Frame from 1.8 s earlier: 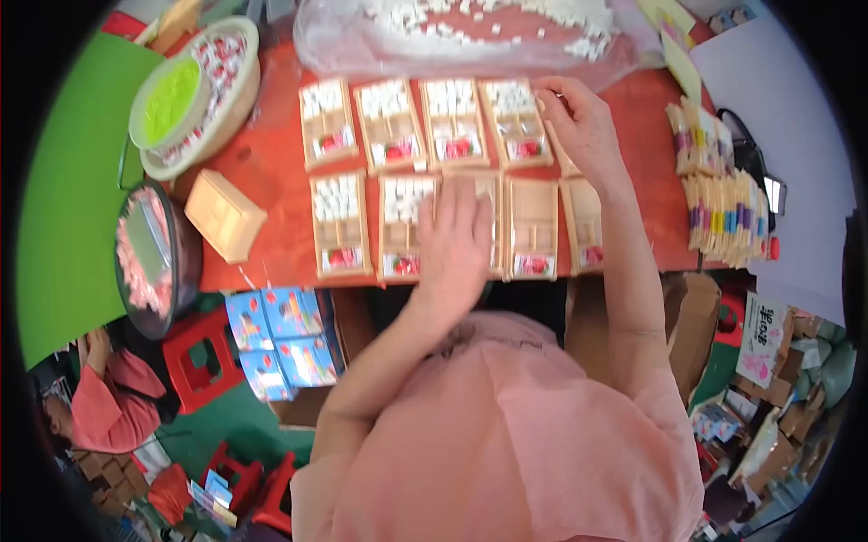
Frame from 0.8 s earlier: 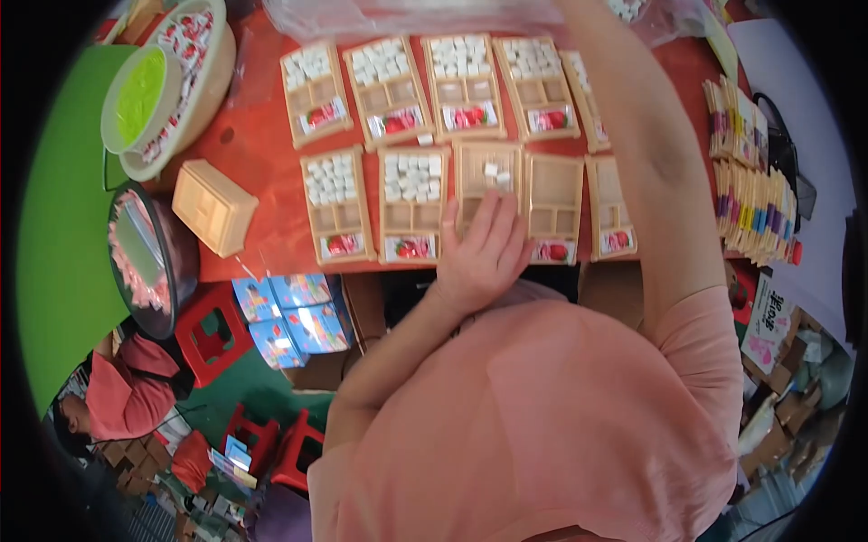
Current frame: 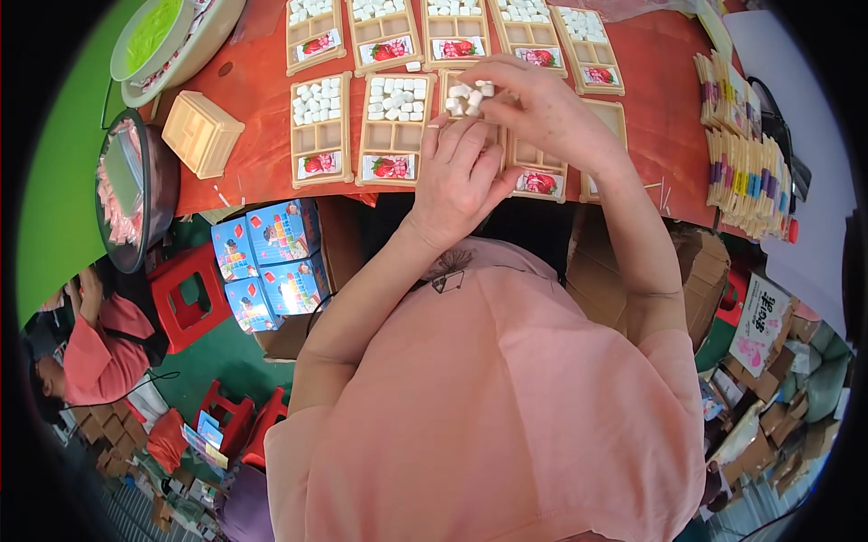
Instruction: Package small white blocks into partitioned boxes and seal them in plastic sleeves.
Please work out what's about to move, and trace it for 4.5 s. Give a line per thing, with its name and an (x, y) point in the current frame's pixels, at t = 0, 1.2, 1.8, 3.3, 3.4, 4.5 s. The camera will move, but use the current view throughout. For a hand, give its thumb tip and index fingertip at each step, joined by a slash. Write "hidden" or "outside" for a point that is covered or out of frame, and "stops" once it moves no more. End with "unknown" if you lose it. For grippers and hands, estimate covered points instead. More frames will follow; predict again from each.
left hand: (513, 173)/(498, 145) (496, 158)/(479, 134) (526, 176)/(501, 128) (495, 166)/(476, 142) (496, 165)/(477, 140) (499, 171)/(476, 134)
right hand: (485, 101)/(468, 82) (506, 105)/(505, 93) outside (488, 100)/(496, 93) (484, 99)/(491, 92) (475, 95)/(476, 81)

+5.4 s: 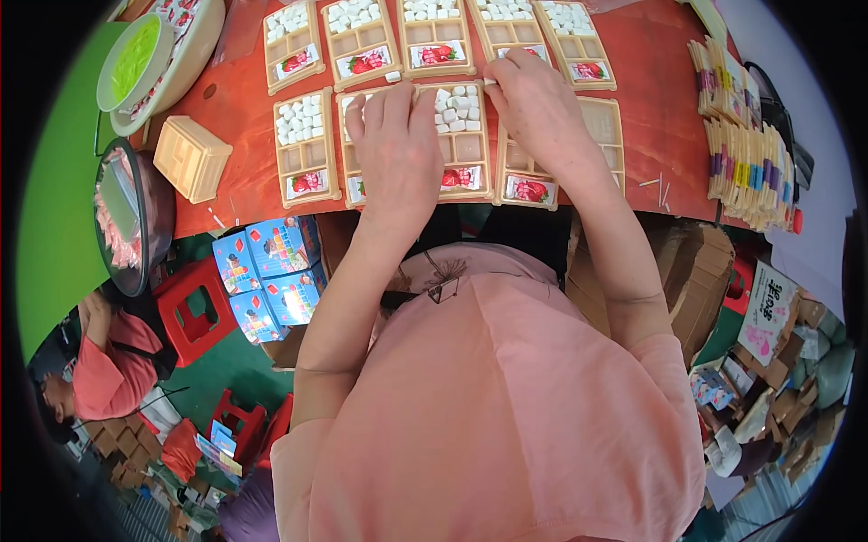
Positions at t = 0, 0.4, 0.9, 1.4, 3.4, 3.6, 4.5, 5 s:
left hand: (429, 122)/(428, 95) (414, 99)/(409, 88) (512, 126)/(516, 109) (549, 202)/(547, 171) (532, 157)/(526, 140) (529, 153)/(523, 135) (541, 163)/(534, 152) (530, 169)/(525, 158)
right hand: (495, 84)/(497, 71) (465, 102)/(468, 88) (547, 110)/(543, 96) outside (568, 102)/(563, 90) (557, 115)/(555, 100) (546, 104)/(547, 91) (549, 140)/(558, 135)

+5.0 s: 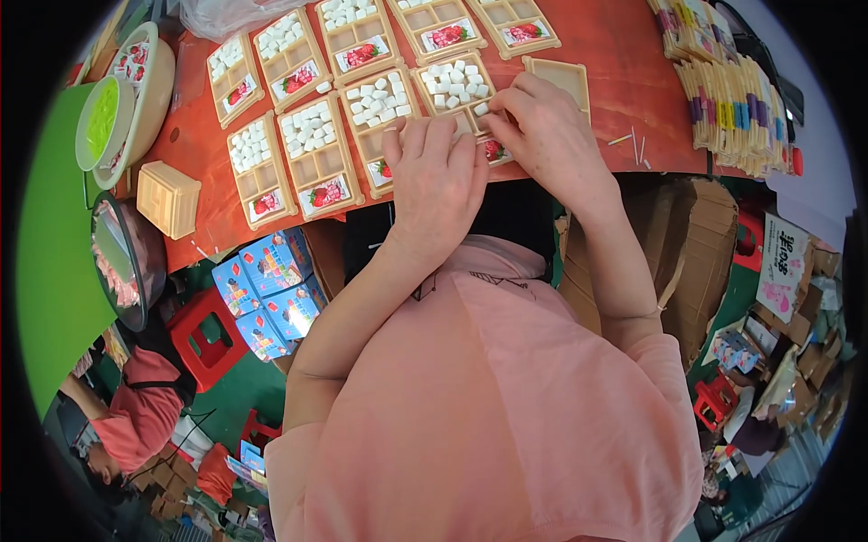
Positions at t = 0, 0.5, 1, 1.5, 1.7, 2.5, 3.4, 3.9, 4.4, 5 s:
handful of small white blocks: hidden hidden hidden hidden hidden hidden hidden hidden (547, 64) (564, 86)
left hand: (480, 149)/(470, 139) (480, 161)/(470, 141) (477, 144)/(466, 118) (471, 135)/(465, 114) (470, 139)/(464, 117) (487, 152)/(466, 113) (523, 176)/(495, 127) (517, 178)/(497, 129) (554, 176)/(553, 148) (554, 171)/(553, 147)
right hand: (495, 115)/(504, 108) (483, 102)/(492, 98) (498, 120)/(504, 113) (485, 68)/(487, 59) (486, 77)/(485, 68) (499, 66)/(490, 53) outside outside (537, 90)/(533, 71) (585, 88)/(571, 70)

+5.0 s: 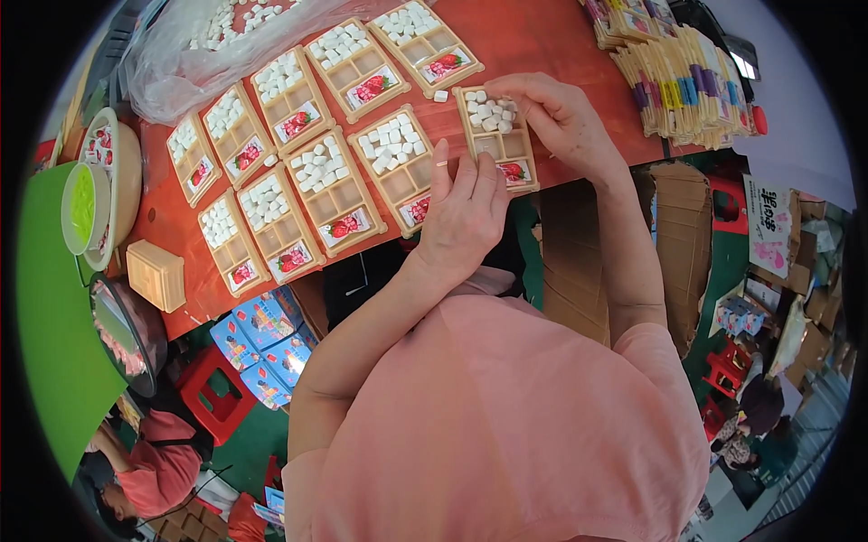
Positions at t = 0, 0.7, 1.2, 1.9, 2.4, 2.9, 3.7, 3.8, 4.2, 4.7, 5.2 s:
left hand: (499, 195)/(494, 171) (499, 196)/(494, 173) (499, 199)/(494, 174) (499, 201)/(495, 177) (501, 202)/(495, 171) (508, 208)/(499, 178) (506, 204)/(501, 174) (503, 202)/(499, 173) (499, 198)/(495, 175) (504, 182)/(492, 152) (480, 172)/(479, 157)
right hand: (514, 106)/(496, 91) (513, 93)/(513, 85) (490, 93)/(490, 86) (498, 99)/(502, 92) (506, 122)/(508, 116) outside outside (405, 20)/(396, 13) (491, 125)/(482, 111) (500, 82)/(493, 76) (500, 87)/(491, 81)

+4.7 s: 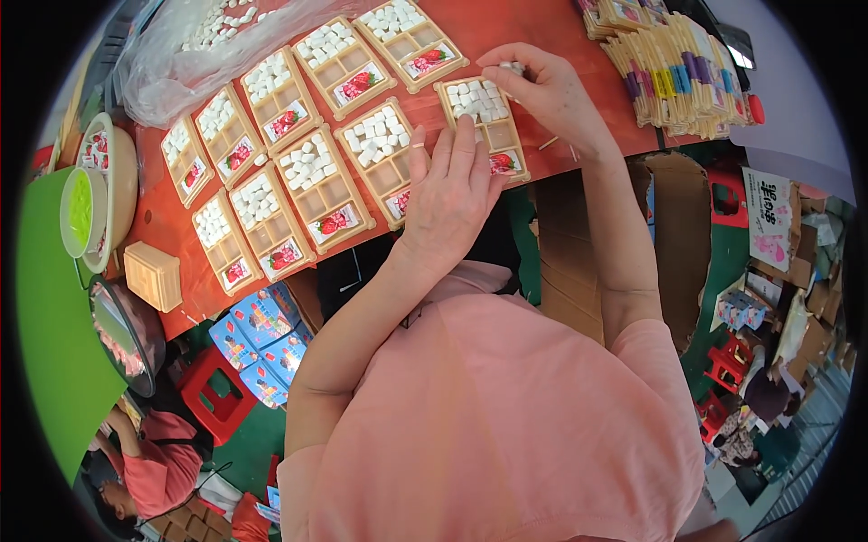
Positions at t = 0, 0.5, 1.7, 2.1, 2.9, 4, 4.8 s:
clear plastic lid: hidden hidden hidden hidden hidden (137, 173) (126, 199)
clear plastic lid: hidden hidden hidden hidden hidden (137, 173) (126, 199)
left hand: (495, 175)/(481, 144) (469, 165)/(469, 149) (438, 119)/(439, 109) (449, 134)/(450, 121) (450, 84)/(449, 69) (156, 203)/(154, 201) (180, 235)/(174, 223)
right hand: (488, 74)/(482, 68) (488, 78)/(479, 73) (476, 140)/(480, 132) (484, 118)/(490, 111) (455, 63)/(436, 66) (274, 101)/(274, 104) (239, 177)/(233, 159)

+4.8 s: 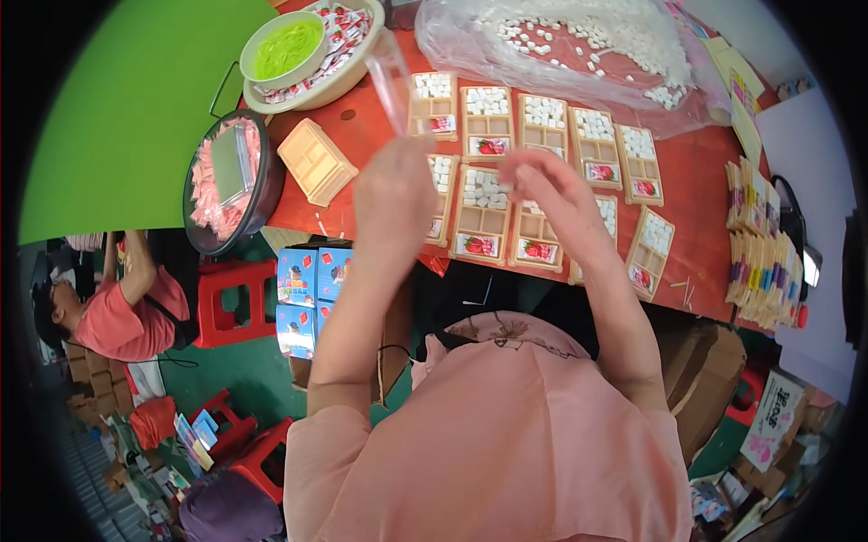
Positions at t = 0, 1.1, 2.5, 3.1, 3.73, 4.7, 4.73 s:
tan partitioned box: (650, 253) (650, 253) (650, 253) (643, 246) (657, 240) (703, 227) (703, 227)
clear plastic lid: (391, 89) (613, 227) (658, 259) (652, 245) (660, 237) (703, 226) (703, 226)
clear plastic lid: (391, 89) (593, 215) (628, 258) (575, 248) (553, 254) (601, 233) (600, 231)
handful of small white blocks: (658, 234) (658, 234) (658, 234) (651, 228) (663, 220) (705, 208) (705, 208)
left hand: (413, 162)/(420, 149) (594, 235)/(601, 228) (621, 282)/(625, 284) (572, 248)/(577, 250) (552, 260)/(557, 266) (587, 260)/(593, 266) (587, 260)/(593, 264)
right hand: (522, 171)/(508, 151) (584, 272)/(569, 208) (631, 281)/(647, 227) (627, 245)/(660, 232) (642, 238)/(661, 212) (576, 282)/(617, 229) (580, 276)/(621, 226)

